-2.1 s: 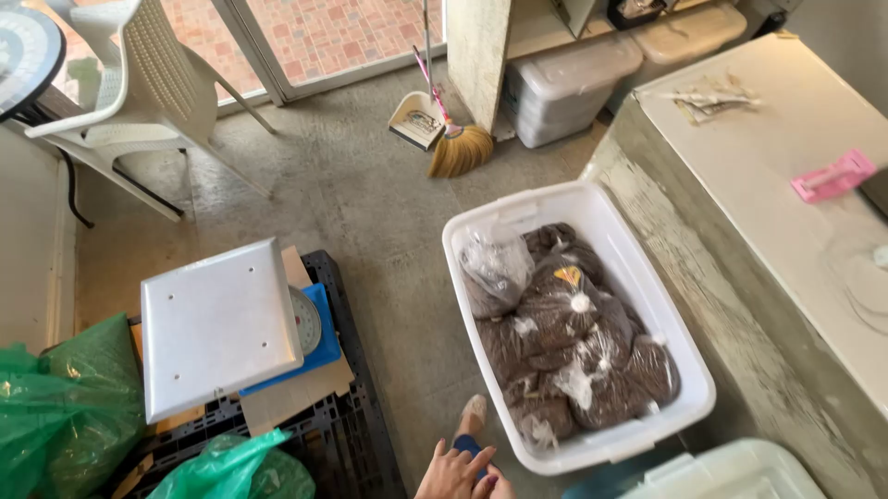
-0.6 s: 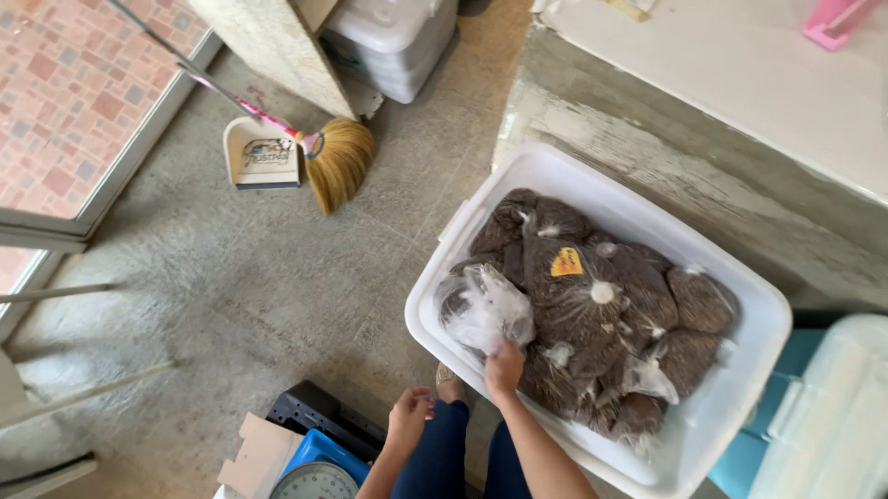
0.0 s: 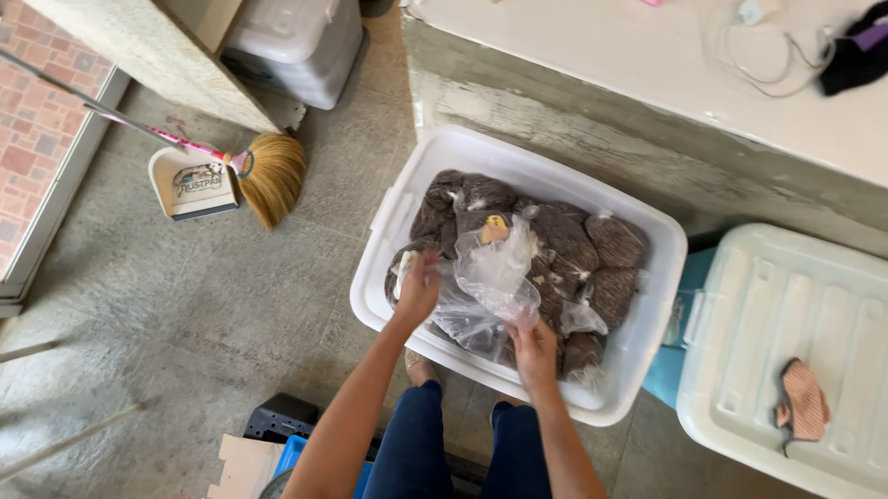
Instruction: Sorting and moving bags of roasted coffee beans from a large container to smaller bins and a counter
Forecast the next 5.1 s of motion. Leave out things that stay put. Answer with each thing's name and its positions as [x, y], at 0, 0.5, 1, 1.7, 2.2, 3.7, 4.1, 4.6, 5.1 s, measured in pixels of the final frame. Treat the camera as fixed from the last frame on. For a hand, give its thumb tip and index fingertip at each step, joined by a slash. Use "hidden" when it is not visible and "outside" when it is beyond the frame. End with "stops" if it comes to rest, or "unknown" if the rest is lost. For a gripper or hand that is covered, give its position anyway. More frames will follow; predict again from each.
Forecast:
coffee beans in large loose clear bag: [488, 284] [583, 282] [601, 249] [583, 202] [600, 203] [634, 264] [637, 276] [636, 290] [641, 278]
small crumpled clear plastic bag: hidden hidden hidden [573, 318] [789, 132] [835, 126] stops
left hand: [437, 274]/[434, 253] [531, 213]/[527, 212] [556, 231]/[553, 234] [526, 160]/[523, 163] [550, 179]/[549, 182] [624, 304]/[616, 279] [619, 305]/[628, 313] [623, 369]/[634, 336] [631, 260]/[629, 240]
right hand: [523, 319]/[518, 307] [666, 285]/[667, 284] [621, 319]/[624, 317] [586, 322]/[589, 324] [817, 105]/[869, 80] [616, 340]/[630, 331] [606, 317]/[613, 308] [642, 337]/[638, 349] [638, 333]/[651, 329]

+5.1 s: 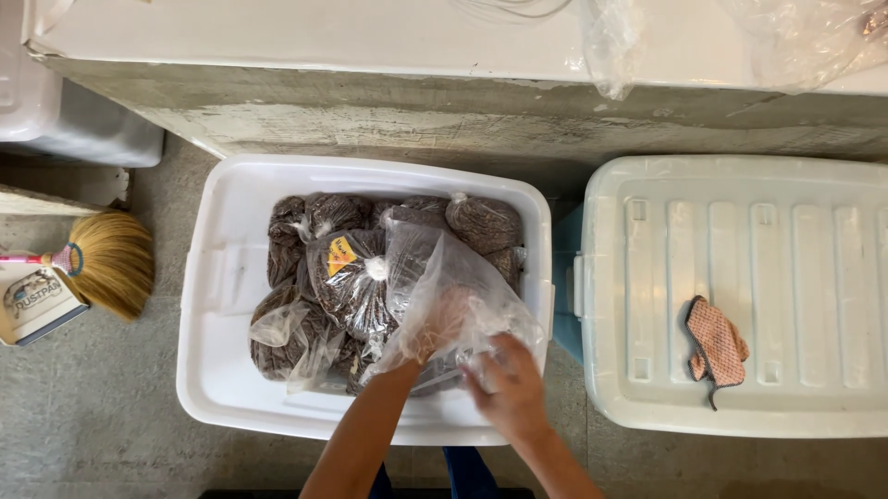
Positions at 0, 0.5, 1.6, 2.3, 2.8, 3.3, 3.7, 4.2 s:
coffee beans in large loose clear bag: [447, 298] [446, 297] [399, 301] [367, 290] [374, 281] [378, 280] [385, 281] [395, 323]
left hand: [443, 272]/[444, 242] [458, 298]/[458, 285] [377, 323]/[383, 314] [358, 289]/[313, 288] [369, 275]/[365, 270] [349, 279]/[350, 270] [362, 288]/[363, 266] [411, 338]/[413, 329]
right hand: [467, 363]/[481, 354] [499, 293]/[491, 285] [412, 319]/[384, 269] [386, 282]/[391, 256] [387, 263]/[398, 238] [409, 237]/[413, 227] [384, 277]/[401, 265] [394, 336]/[394, 304]

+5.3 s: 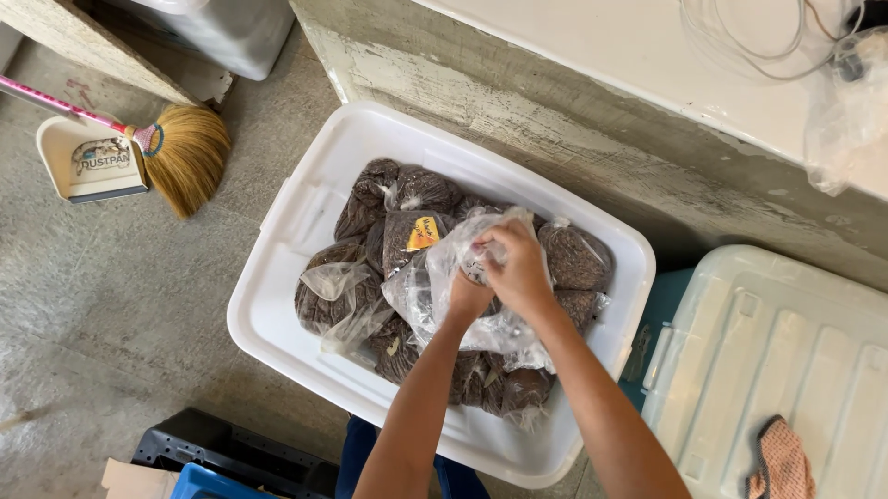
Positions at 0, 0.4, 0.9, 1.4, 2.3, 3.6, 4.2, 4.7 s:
coffee beans in large loose clear bag: [472, 284] [473, 282] [473, 283] [484, 295] [458, 303] [472, 307] [475, 310] [482, 318]
left hand: [497, 275]/[486, 272] [505, 279]/[491, 264] [497, 285]/[486, 273] [490, 295]/[488, 279] [475, 292]/[475, 278] [481, 307]/[481, 302] [488, 324]/[486, 323] [481, 312]/[476, 310]
right hand: [483, 256]/[479, 245] [505, 230]/[504, 223] [537, 219]/[531, 220] [573, 262]/[568, 257] [451, 334]/[445, 338] [472, 293]/[478, 292] [460, 288]/[481, 287] [489, 296]/[494, 301]

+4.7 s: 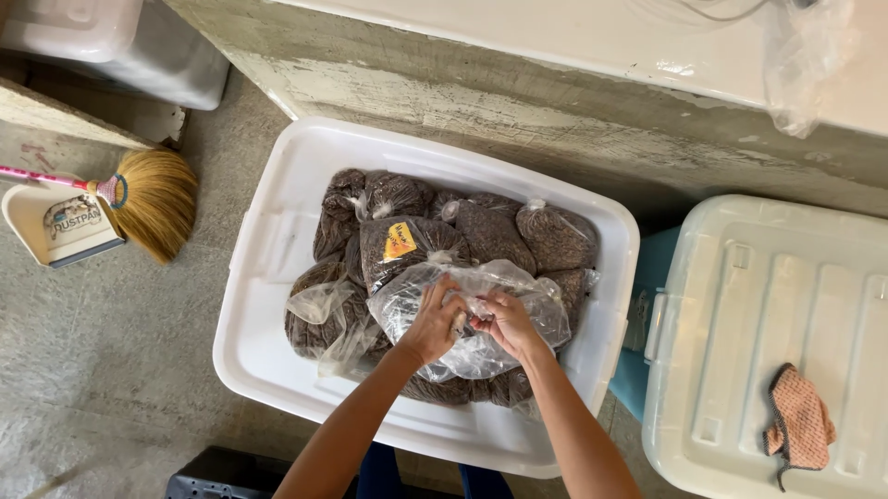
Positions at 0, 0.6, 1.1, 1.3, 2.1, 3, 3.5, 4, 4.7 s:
coffee beans in large loose clear bag: [469, 319] [465, 302] [467, 310] [471, 317] [467, 301] [466, 305] [468, 314] [471, 312] [465, 321]
left hand: [467, 313]/[461, 312] [471, 325]/[475, 321] [455, 321]/[462, 315] [458, 323]/[464, 318] [449, 304]/[451, 283] [454, 306]/[469, 285] [451, 315]/[450, 303] [457, 315]/[453, 308] [450, 312]/[451, 314]
right hand: [472, 296]/[478, 300] [447, 265]/[451, 270] [467, 283]/[465, 286] [463, 290]/[471, 296] [431, 310]/[446, 293] [446, 313]/[451, 312] [458, 313]/[464, 306] [460, 311]/[472, 304] [454, 321]/[453, 319]

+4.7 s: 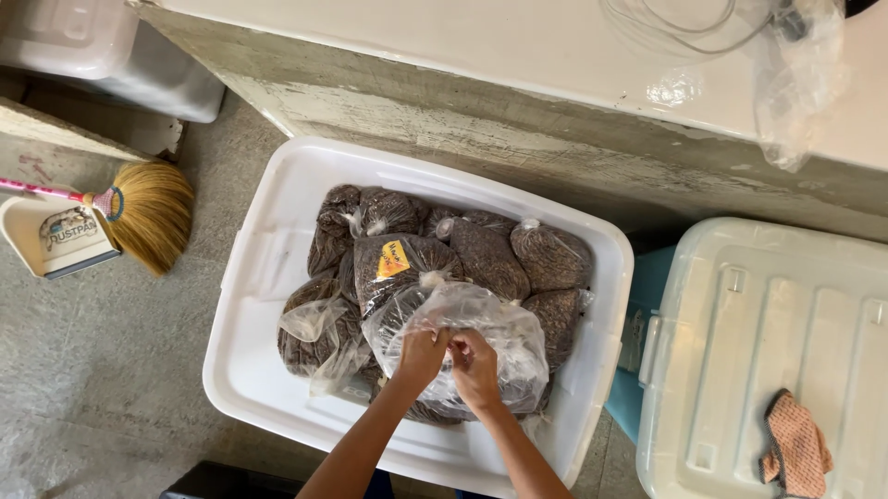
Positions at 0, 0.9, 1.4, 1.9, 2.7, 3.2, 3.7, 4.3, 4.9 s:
coffee beans in large loose clear bag: [461, 347] [471, 328] [474, 339] [435, 333] [390, 181] outside outside outside outside
left hand: [446, 336]/[447, 338] [452, 364]/[454, 339] [433, 379]/[390, 336] [478, 416]/[481, 401] [370, 302]/[342, 238] [361, 82]/[309, 30] [431, 94]/[406, 33] [340, 349]/[342, 327] [340, 374]/[349, 362]
right hand: [449, 346]/[448, 344] [473, 314]/[471, 318] [601, 359]/[609, 353] [474, 328]/[459, 334] [462, 106]/outside unknown

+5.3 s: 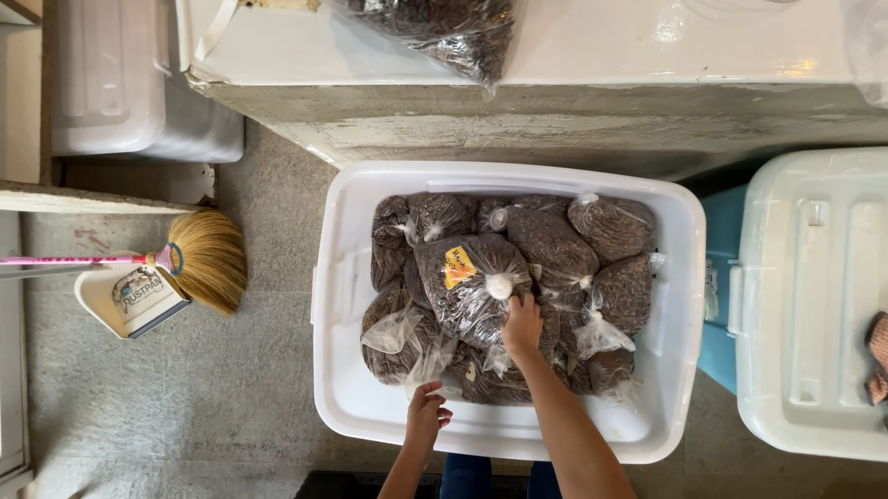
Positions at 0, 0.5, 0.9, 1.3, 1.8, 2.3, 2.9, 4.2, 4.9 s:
knotted coffee bean bag with yellow label: [476, 287] [475, 289] [527, 301] [775, 152] outside outside outside [593, 55] [593, 55]
small coffee bean bag with white label: [551, 247] [551, 247] [551, 247] [551, 247] [551, 247] [551, 247] [551, 247] [554, 247] [540, 297]
left hand: [435, 400]/[443, 386] [450, 369]/[453, 372] unknown
right hand: [508, 316]/[511, 303] [483, 320]/[480, 319] [540, 355]/[540, 358] [788, 240]/[790, 241] outside outside [662, 18]/outside [547, 280]/[588, 272] [591, 283]/[583, 276]

